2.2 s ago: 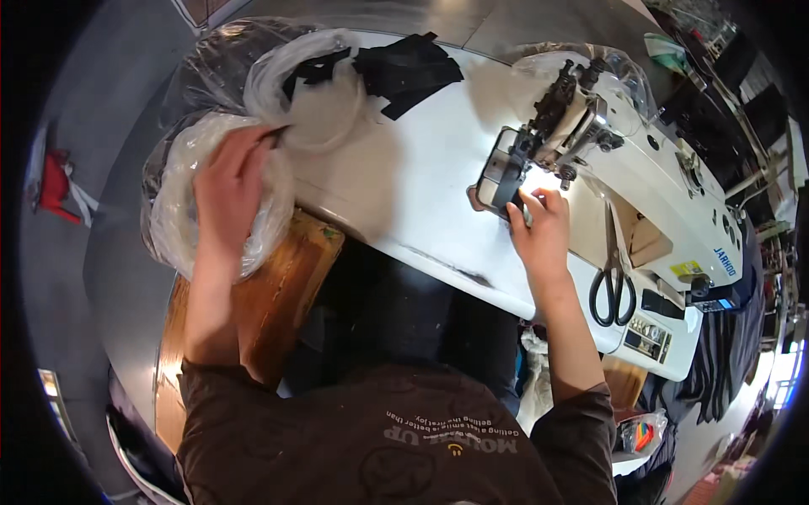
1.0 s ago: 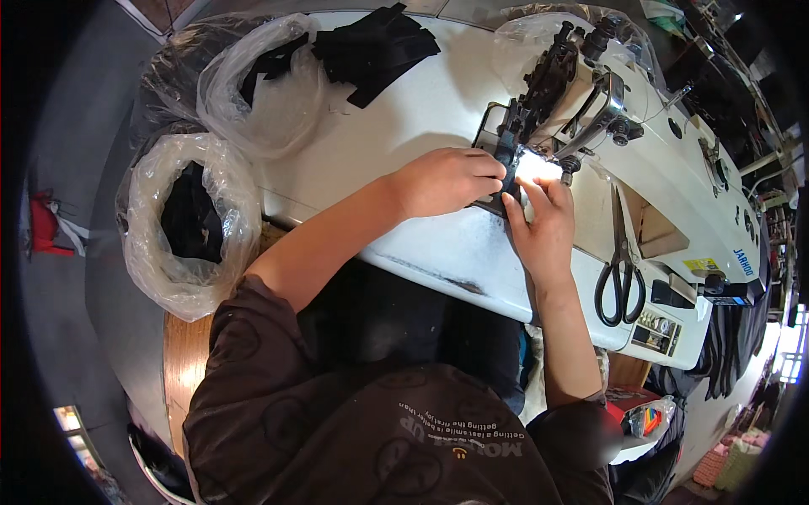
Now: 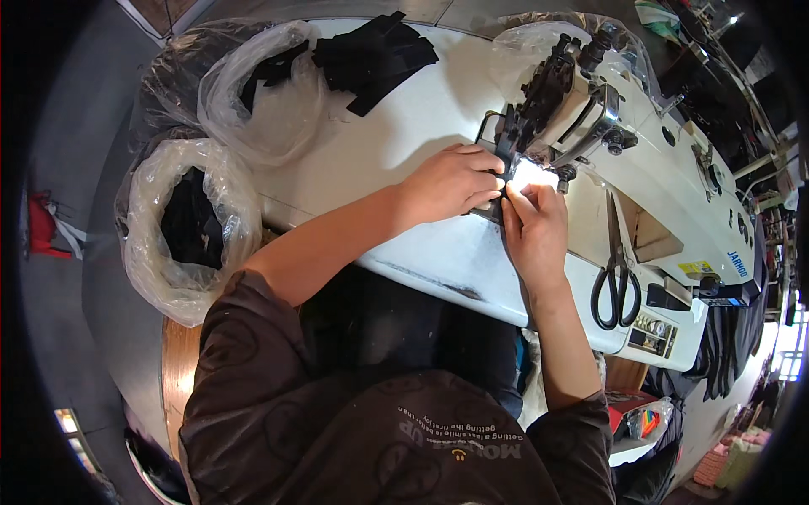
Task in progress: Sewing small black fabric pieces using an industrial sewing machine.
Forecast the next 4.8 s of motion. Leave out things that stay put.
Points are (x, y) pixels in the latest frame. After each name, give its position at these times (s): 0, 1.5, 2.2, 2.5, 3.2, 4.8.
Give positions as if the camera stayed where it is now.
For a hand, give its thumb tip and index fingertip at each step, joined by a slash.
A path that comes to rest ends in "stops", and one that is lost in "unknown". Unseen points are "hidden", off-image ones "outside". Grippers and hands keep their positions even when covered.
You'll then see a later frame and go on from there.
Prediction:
translucent plastic bag of black strips: (262, 93) (292, 76) (252, 96) (269, 84) (269, 88) (250, 110)
long black fabric strip: (506, 167) (518, 195) hidden hidden (513, 196) (512, 187)
left hand: (492, 195)/(492, 186) (311, 59)/(295, 42) (285, 125)/(278, 115) (270, 64)/(264, 62) (253, 74)/(250, 70) (337, 101)/(336, 84)
right hand: (507, 204)/(509, 188) (528, 209)/(527, 194) (525, 200)/(524, 185) (527, 204)/(523, 188) (529, 206)/(526, 190) (525, 195)/(525, 184)

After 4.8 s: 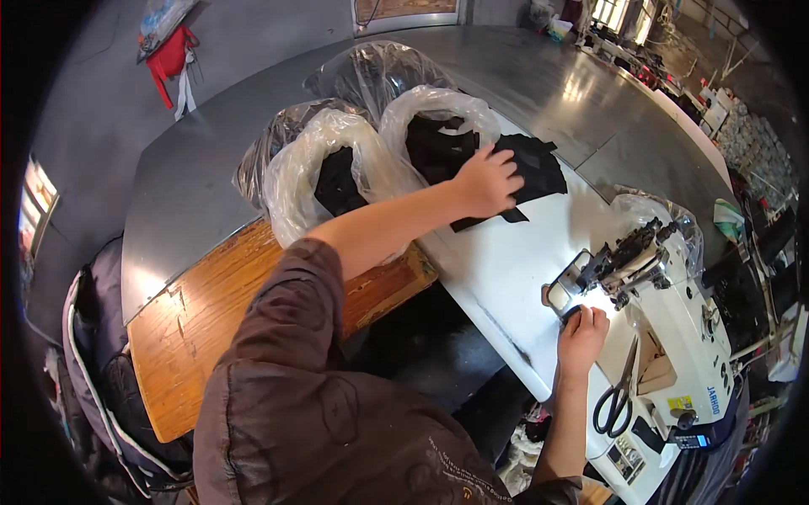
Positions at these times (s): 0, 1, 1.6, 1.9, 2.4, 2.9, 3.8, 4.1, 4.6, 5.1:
black-handled scissors: (621, 391) (621, 391) (621, 391) (621, 391) (621, 391) (621, 391) (623, 411) (623, 419) (638, 442) (634, 443)
long black fabric strip: (575, 307) hidden hidden hidden hidden (596, 260) stops
long black fabric strip: (490, 208) (563, 320) (570, 333) (570, 335) (570, 336) (575, 329) (575, 327) (571, 323) stops
bunch of black fabric squares: hidden hidden hidden hidden hidden (623, 330) (633, 343) stops
left hand: (498, 186)/(502, 173) (547, 347)/(567, 331) (557, 362)/(578, 344) (556, 364)/(577, 347) (553, 364)/(576, 347) (563, 355)/(579, 340) (562, 349)/(576, 337) (559, 344)/(574, 332) stops
right hand: (580, 317)/(583, 309) (635, 310)/(645, 295) (650, 283)/(661, 268) (646, 308)/(655, 295) (650, 285)/(658, 275) (628, 345)/(630, 323) (607, 433)/(624, 420) (611, 449)/(627, 434) (620, 427)/(626, 416) (629, 453)/(645, 444)

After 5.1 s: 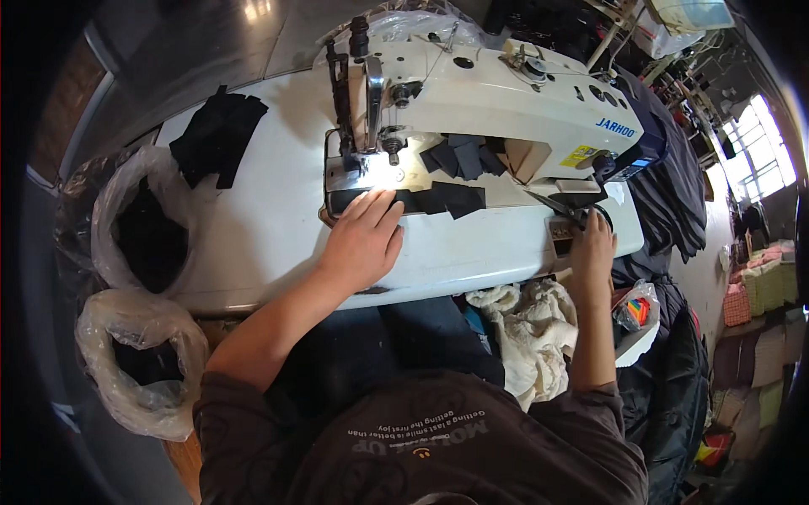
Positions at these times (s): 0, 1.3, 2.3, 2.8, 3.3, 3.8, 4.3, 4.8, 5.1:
black-handled scissors: (575, 216) (558, 214) stops
long black fabric strip: (383, 202) (390, 199) (369, 207) (382, 202) (371, 189) (372, 183) (371, 184) (368, 177) (369, 176)
black fabric square: hidden (462, 184) (372, 187) (381, 187) (381, 186) (375, 181) (375, 183) (370, 176) (371, 175)
left hand: (400, 231)/(399, 205) (403, 228)/(400, 202) (359, 176)/(365, 174) (367, 206)/(369, 197) (376, 214)/(374, 195) (372, 213)/(370, 192) (371, 219)/(369, 195) (367, 213)/(366, 186) (369, 212)/(365, 188)
right hand: (581, 226)/(588, 207) (463, 175)/(466, 174) (392, 208)/(383, 194) (400, 209)/(386, 190) (418, 199)/(411, 182) (396, 206)/(384, 186) (400, 209)/(383, 188) (394, 202)/(379, 184) (393, 201)/(378, 182)

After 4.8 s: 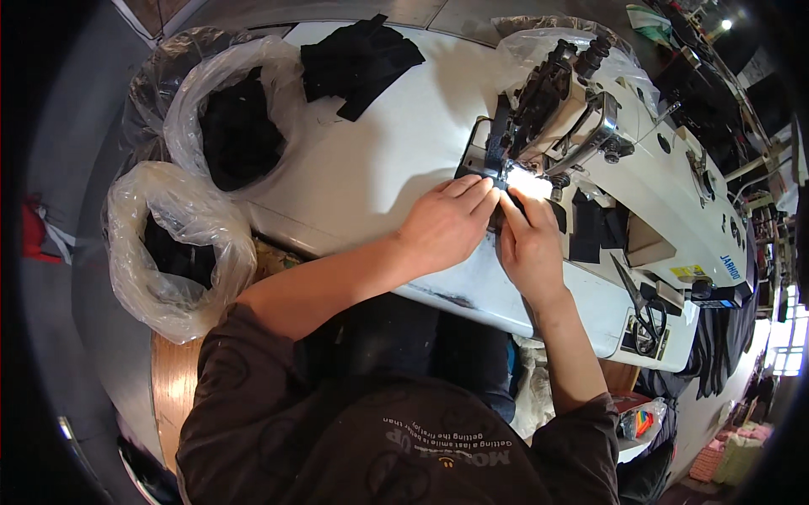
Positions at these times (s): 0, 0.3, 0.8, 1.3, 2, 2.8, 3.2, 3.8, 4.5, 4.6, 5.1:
black-handled scissors: (640, 308) (640, 308) (640, 308) (640, 308) (640, 308) (641, 301) (526, 286) (538, 275) (612, 291) stops
long black fabric strip: (498, 131) (498, 131) (498, 131) (498, 131) (498, 131) (422, 147) (414, 158) (384, 102) (359, 49) stops
long black fabric strip: (499, 184) (500, 183) (505, 172) (507, 169) (491, 174) stops
black fabric square: (501, 183) (501, 182) (506, 172) (508, 168) hidden hidden hidden hidden hidden hidden hidden
left hand: (480, 218)/(492, 192) (482, 218)/(489, 192) (485, 202)/(490, 179) (486, 198)/(494, 169) (475, 197)/(475, 196) (455, 169)/(456, 148) (447, 166)/(454, 151) (392, 104)/(403, 88) (369, 38)/(369, 17) (361, 29)/(350, 8) (344, 26)/(346, 26)
right hand: (510, 221)/(505, 195) (510, 219)/(506, 193) (507, 214)/(515, 185) (506, 210)/(519, 177) (508, 223)/(500, 203) (645, 333)/(653, 292) (545, 268)/(515, 299) (530, 288)/(542, 279) (554, 261)/(550, 245) (524, 246)/(520, 232) (502, 224)/(499, 214)

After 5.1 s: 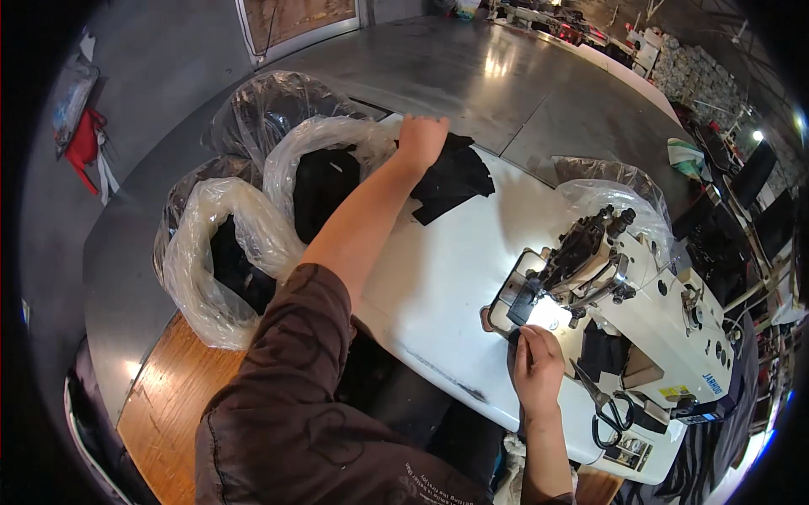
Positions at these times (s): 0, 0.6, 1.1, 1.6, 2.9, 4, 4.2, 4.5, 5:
long black fabric strip: (525, 300) (529, 294) (531, 290) (532, 293) (531, 292) (533, 276) (533, 272) (499, 273) (503, 264)
left hand: (435, 134)/(435, 134) (493, 252)/(502, 246) (499, 313)/(517, 308) (515, 313)/(514, 307) (491, 315)/(512, 309) (509, 297)/(520, 295) (507, 298)/(518, 297) (502, 313)/(516, 309) (504, 303)/(521, 298)
right hand: (524, 339)/(524, 331) (524, 334)/(528, 322) (521, 335)/(523, 322) (527, 319)/(531, 314) (532, 334)/(532, 318) (536, 326)/(536, 313) stops

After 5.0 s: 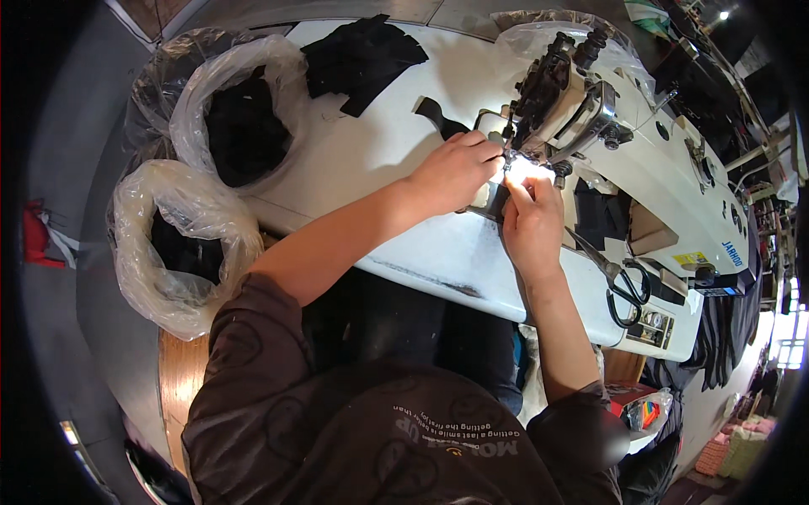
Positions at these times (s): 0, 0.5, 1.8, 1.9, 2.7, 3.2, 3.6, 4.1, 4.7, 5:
long black fabric strip: (460, 134) (452, 161) (498, 181) (499, 188) (489, 170) (497, 177) (501, 180) (498, 187) (496, 169) (499, 167)
small black fabric tab: hidden hidden hidden hidden (166, 240) (356, 143) (502, 181) (498, 187) (495, 179) (501, 168)
left hand: (474, 177)/(492, 168) (469, 177)/(476, 172) (453, 233)/(443, 227) (450, 246)/(438, 238) (157, 229)/(157, 225) (313, 171)/(337, 136) (477, 196)/(489, 190) (472, 203)/(484, 197) (487, 202)/(486, 195) (487, 185)/(485, 178)
right hand: (516, 198)/(508, 179) (516, 196)/(512, 181) (513, 195)/(521, 178) (517, 193)/(525, 177) (494, 193)/(501, 176) (504, 200)/(509, 181) (507, 210)/(510, 187) (505, 206)/(510, 185) (504, 199)/(505, 188) (506, 194)/(506, 183)

